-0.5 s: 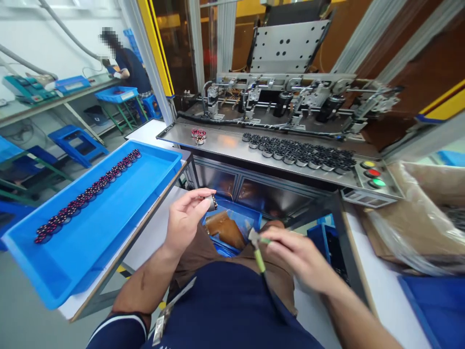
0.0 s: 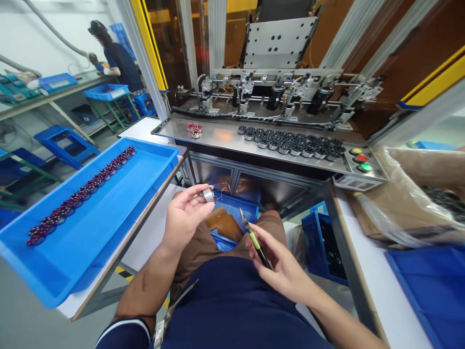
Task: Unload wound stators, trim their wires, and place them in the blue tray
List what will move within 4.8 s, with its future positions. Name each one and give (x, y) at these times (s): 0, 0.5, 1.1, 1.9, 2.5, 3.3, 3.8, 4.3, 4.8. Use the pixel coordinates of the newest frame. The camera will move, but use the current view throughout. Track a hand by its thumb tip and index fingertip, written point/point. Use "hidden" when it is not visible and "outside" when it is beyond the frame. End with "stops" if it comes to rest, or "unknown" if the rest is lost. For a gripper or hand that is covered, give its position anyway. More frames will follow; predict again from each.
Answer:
copper-wound stator: (207, 196) (214, 196) (223, 191) (228, 184) (227, 188) (227, 189) (227, 191) (227, 189) (211, 188)
green and black wire cutters: (253, 238) (238, 226) (248, 214) (247, 200) (246, 198) (256, 205) (253, 200) (259, 193) (253, 188)
left hand: (215, 203)/(208, 186) (219, 205)/(214, 185) (228, 197)/(224, 180) (228, 187)/(229, 178) (228, 194)/(229, 182) (224, 198)/(228, 176) (221, 202)/(224, 178) (221, 197)/(229, 177) (211, 194)/(207, 178)
right hand: (254, 258)/(245, 223) (244, 246)/(230, 210) (248, 234)/(239, 202) (247, 220)/(237, 191) (245, 218)/(236, 189) (266, 241)/(245, 200) (260, 235)/(241, 198) (261, 219)/(250, 191) (256, 209)/(243, 183)

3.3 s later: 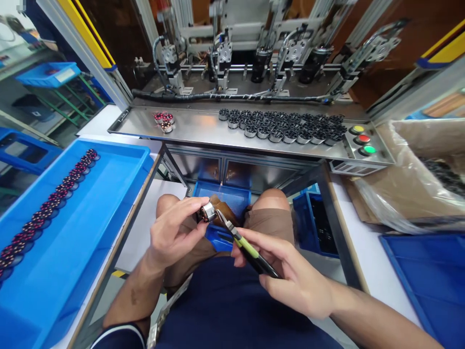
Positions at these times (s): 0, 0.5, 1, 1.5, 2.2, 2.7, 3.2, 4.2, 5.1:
copper-wound stator: (206, 212) (207, 214) (207, 213) (187, 210) (106, 164) (99, 155) (103, 154) stops
green and black wire cutters: (246, 245) (241, 243) (250, 224) (240, 215) (196, 122) (194, 121) (190, 121) (196, 121) (196, 121)
copper-wound stator: (166, 126) (166, 126) (166, 126) (166, 126) (166, 126) (166, 126) (164, 127) (207, 196) (209, 192)
left hand: (206, 221)/(203, 205) (203, 226)/(197, 208) (202, 219)/(205, 206) (189, 218)/(180, 200) (105, 156)/(101, 155) (103, 147)/(96, 145) (169, 133)/(160, 118) (213, 202)/(207, 184) (220, 202)/(214, 176)
right hand: (261, 278)/(230, 229) (254, 276)/(224, 230) (253, 247)/(237, 210) (247, 232)/(227, 198) (194, 126)/(198, 121) (192, 127)/(195, 122) (185, 119)/(190, 115) (218, 194)/(226, 207) (231, 219)/(228, 220)

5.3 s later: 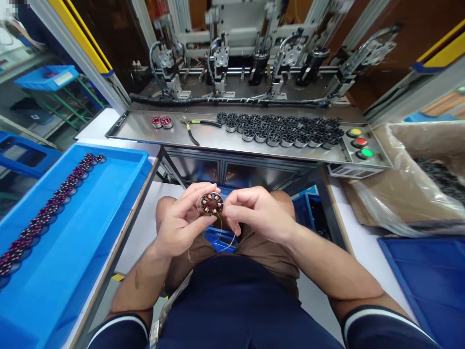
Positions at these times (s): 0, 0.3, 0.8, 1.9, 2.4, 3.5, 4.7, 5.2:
copper-wound stator: (211, 205) (206, 208) (208, 207) (206, 210) (203, 207) (201, 212) (210, 216) (212, 211)
left hand: (216, 216)/(216, 186) (214, 223)/(205, 186) (212, 218)/(208, 193) (216, 213)/(209, 194) (215, 215)/(204, 191) (211, 218)/(206, 196) (225, 226)/(211, 198) (224, 232)/(217, 196)
right hand: (225, 208)/(230, 217) (211, 223)/(225, 229) (216, 215)/(226, 206) (219, 205)/(223, 201) (217, 211)/(220, 208) (220, 217)/(218, 225) (228, 222)/(223, 223) (226, 208)/(224, 216)

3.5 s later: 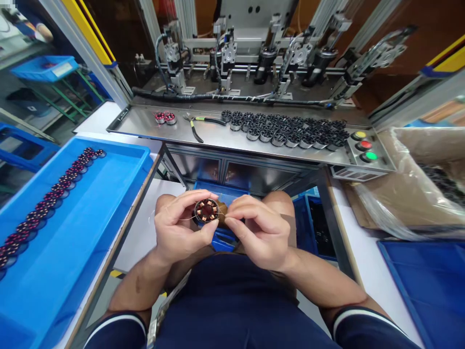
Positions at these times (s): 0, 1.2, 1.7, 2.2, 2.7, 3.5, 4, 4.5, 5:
copper-wound stator: (206, 210) (216, 214) (217, 209) (218, 203) (222, 214) (223, 216) (222, 220) (229, 224) (227, 223)
left hand: (215, 216)/(212, 194) (231, 225)/(219, 196) (230, 230)/(222, 194) (207, 215)/(223, 195) (215, 230)/(220, 207) (226, 227)/(219, 202) (220, 231)/(221, 216) (222, 228)/(233, 215) (226, 239)/(230, 205)
right hand: (225, 215)/(225, 223) (235, 220)/(231, 222) (233, 206)/(230, 214) (234, 202)/(235, 213) (236, 209)/(235, 220) (230, 202)/(232, 215) (233, 204)/(234, 216) (244, 234)/(241, 234) (239, 240)/(235, 213)

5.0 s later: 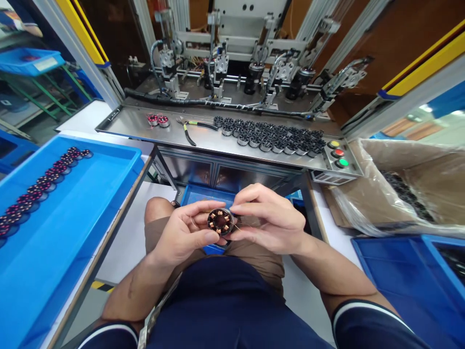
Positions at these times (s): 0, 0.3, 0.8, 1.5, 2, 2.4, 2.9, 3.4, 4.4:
copper-wound stator: (220, 221) (218, 219) (217, 222) (210, 217) (210, 222) (214, 213) (206, 206) (206, 196) (222, 207)
left hand: (219, 237)/(223, 205) (220, 235)/(218, 204) (203, 197)/(227, 224) (202, 201)/(223, 218) (201, 195)/(234, 233) (193, 206)/(200, 181) (212, 222)/(204, 191) (206, 212)/(197, 193) (223, 218)/(220, 194)
right hand: (231, 237)/(228, 211) (229, 224)/(226, 224) (225, 213)/(226, 220) (223, 204)/(224, 213) (226, 208)/(228, 217) (227, 193)/(229, 206) (225, 187)/(226, 204) (213, 212)/(217, 227) (232, 215)/(234, 217)

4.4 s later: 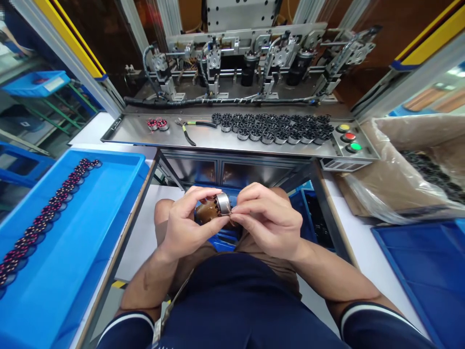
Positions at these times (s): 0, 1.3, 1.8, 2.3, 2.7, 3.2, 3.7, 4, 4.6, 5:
green and black wire cutters: (189, 127) (189, 127) (183, 127) (191, 128) (196, 129) (230, 222) (227, 225) (217, 219) (217, 220) (222, 222)
copper-wound stator: (222, 205) (209, 217) (165, 199) (150, 204) (154, 210) (168, 206) (196, 194) (186, 196) (191, 197) (193, 201)
left hand: (226, 216)/(220, 192) (210, 222)/(215, 206) (174, 208)/(163, 189) (151, 201)/(149, 195) (153, 204)/(154, 197) (166, 198)/(167, 192) (203, 200)/(195, 183) (194, 203)/(186, 186) (198, 204)/(191, 187) (193, 202)/(192, 193)
right hand: (232, 213)/(233, 215) (215, 233)/(222, 224) (183, 137)/(188, 117) unknown

